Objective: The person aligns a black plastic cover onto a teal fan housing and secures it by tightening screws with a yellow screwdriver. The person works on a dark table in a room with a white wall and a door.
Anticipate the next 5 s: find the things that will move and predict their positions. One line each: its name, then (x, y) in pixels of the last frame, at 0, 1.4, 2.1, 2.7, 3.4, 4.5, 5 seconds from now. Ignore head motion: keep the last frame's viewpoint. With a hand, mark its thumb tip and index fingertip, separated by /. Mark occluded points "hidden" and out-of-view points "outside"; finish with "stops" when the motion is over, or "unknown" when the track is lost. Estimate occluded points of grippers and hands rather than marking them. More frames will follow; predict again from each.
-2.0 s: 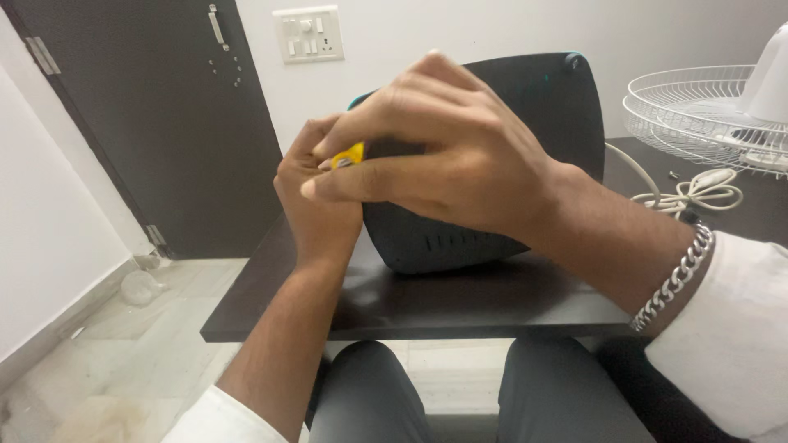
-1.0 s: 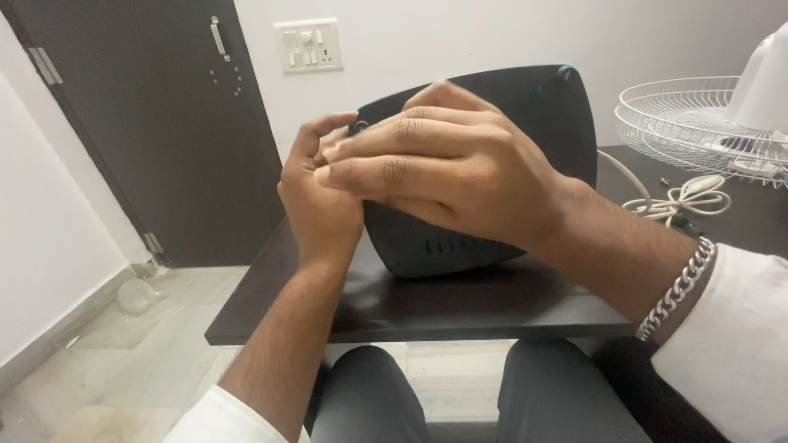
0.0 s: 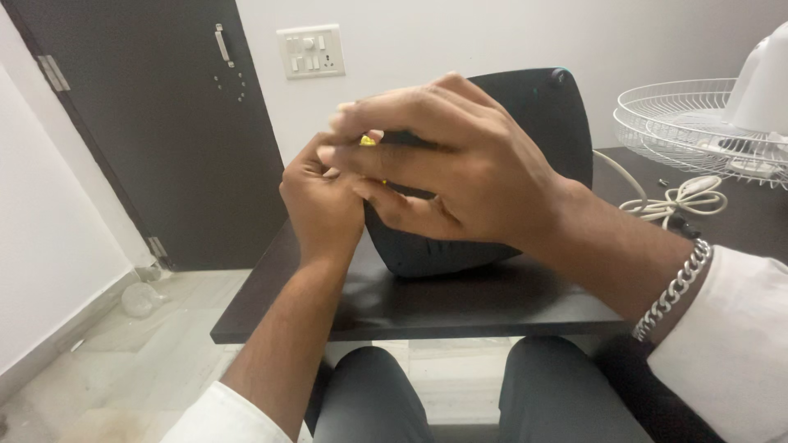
yellow screwdriver: (368, 145) (392, 135) (379, 139) (369, 142) hidden (389, 122) hidden
left hand: (359, 148)/(365, 144) (365, 137)/(358, 125) (369, 135)/(359, 126) (372, 140)/(362, 125) (364, 133)/(361, 139) (367, 139)/(365, 140) (362, 144)/(363, 129)
right hand: (358, 192)/(342, 171) (371, 174)/(349, 145) (377, 177)/(368, 156) (381, 185)/(382, 157) (366, 182)/(347, 146) (376, 160)/(368, 149) (374, 190)/(348, 181)

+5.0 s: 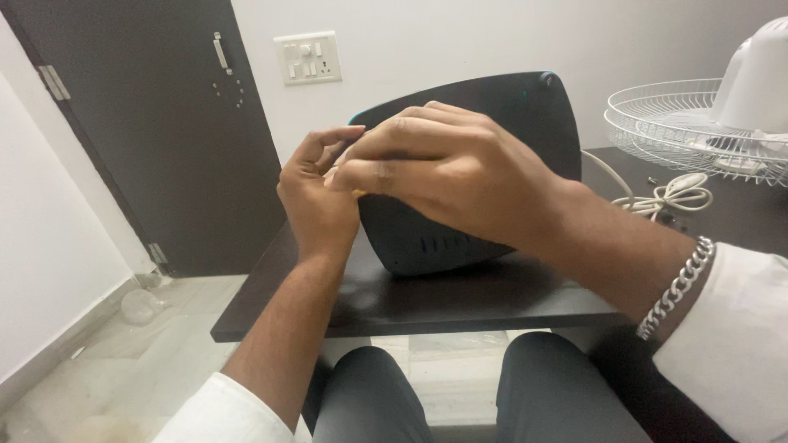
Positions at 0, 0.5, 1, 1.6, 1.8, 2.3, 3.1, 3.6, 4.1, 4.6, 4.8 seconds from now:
yellow screwdriver: hidden hidden hidden (367, 140) (383, 149) (427, 172) (759, 178) (707, 211) (669, 215) (542, 249) (520, 248)
teal fan housing with black cover: (465, 174) (469, 174) (468, 175) (462, 172) (471, 173) (472, 171) (437, 168) (436, 158) (433, 164) (447, 168) (468, 165)
small black rubber foot with screw: hidden hidden hidden hidden hidden hidden (675, 220) (667, 213) (619, 221) (505, 261) (485, 259)
left hand: (355, 147)/(356, 132) (359, 144)/(349, 131) (351, 145)/(355, 153) (359, 141)/(358, 137) (360, 138)/(363, 130) (374, 139)/(363, 119) (353, 119)/(315, 103) (477, 111)/(461, 76) (386, 244)/(325, 185) (371, 237)/(357, 213) (385, 230)/(372, 214)
right hand: (365, 192)/(339, 183) (357, 189)/(321, 172) (357, 195)/(323, 169) (371, 193)/(355, 156) (372, 203)/(335, 154) (411, 207)/(416, 157) (697, 201)/(702, 192) (679, 227)/(674, 209) (621, 236)/(619, 218) (508, 274)/(505, 255) (486, 266)/(488, 249)

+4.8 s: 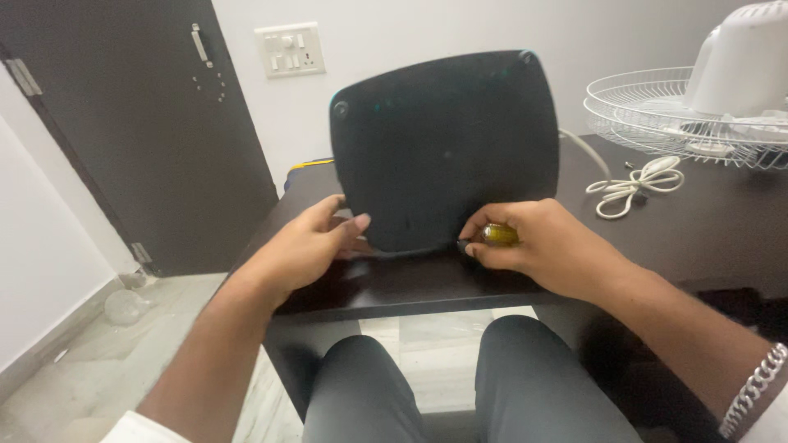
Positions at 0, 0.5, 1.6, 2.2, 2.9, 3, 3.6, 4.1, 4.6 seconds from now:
yellow screwdriver: (497, 234) (449, 214) (431, 212) (427, 207) (426, 214) (428, 217) (421, 223) (463, 210) (493, 212)
teal fan housing with black cover: (446, 153) (456, 132) (464, 130) (461, 134) (459, 139) (460, 137) (463, 146) (453, 144) (459, 157)
small black rubber foot with screw: (463, 246) (401, 220) (381, 224) (379, 226) (378, 230) (379, 230) (378, 235) (385, 244) (385, 244)
left hand: (363, 220)/(351, 205) (371, 194)/(373, 195) (379, 201)/(380, 190) (381, 206)/(376, 192) (378, 208)/(378, 197) (377, 207)/(375, 196) (381, 212)/(379, 197) (378, 216)/(383, 200) (400, 257)/(379, 197)
right hand: (464, 252)/(466, 236) (412, 228)/(411, 218) (395, 229)/(402, 219) (389, 220)/(402, 222) (388, 231)/(396, 225) (391, 230)/(395, 223) (391, 236)/(405, 235) (422, 220)/(428, 208) (464, 199)/(446, 194)

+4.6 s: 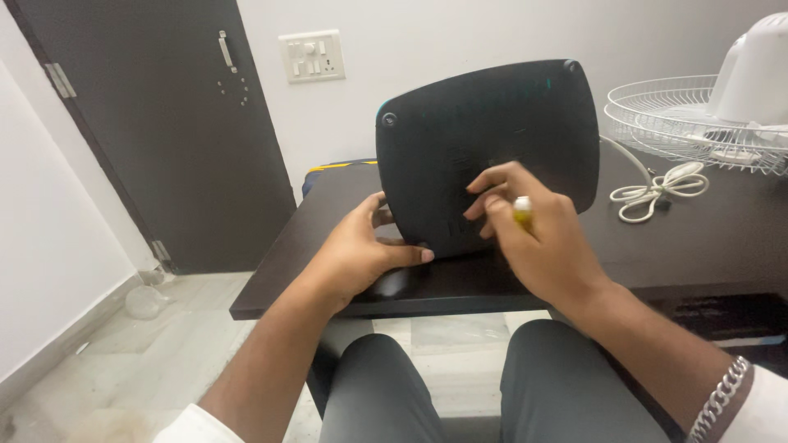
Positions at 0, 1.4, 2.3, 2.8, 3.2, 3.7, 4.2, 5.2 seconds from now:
yellow screwdriver: (522, 213) (479, 284) (464, 279) (441, 273) (425, 279) (421, 278) (419, 281) (406, 236)
left hand: (427, 256)/(404, 197) (418, 252)/(409, 199) (418, 263)/(377, 208) (418, 253)/(417, 244) (415, 255)/(418, 246) (418, 255)/(420, 245) (417, 255)/(423, 242) (405, 202)/(409, 206)
right hand: (494, 199)/(474, 194) (450, 280)/(464, 272) (437, 271)/(458, 266) (411, 282)/(429, 251) (421, 303)/(391, 299) (425, 303)/(400, 307) (435, 318)/(403, 319) (422, 273)/(402, 262)

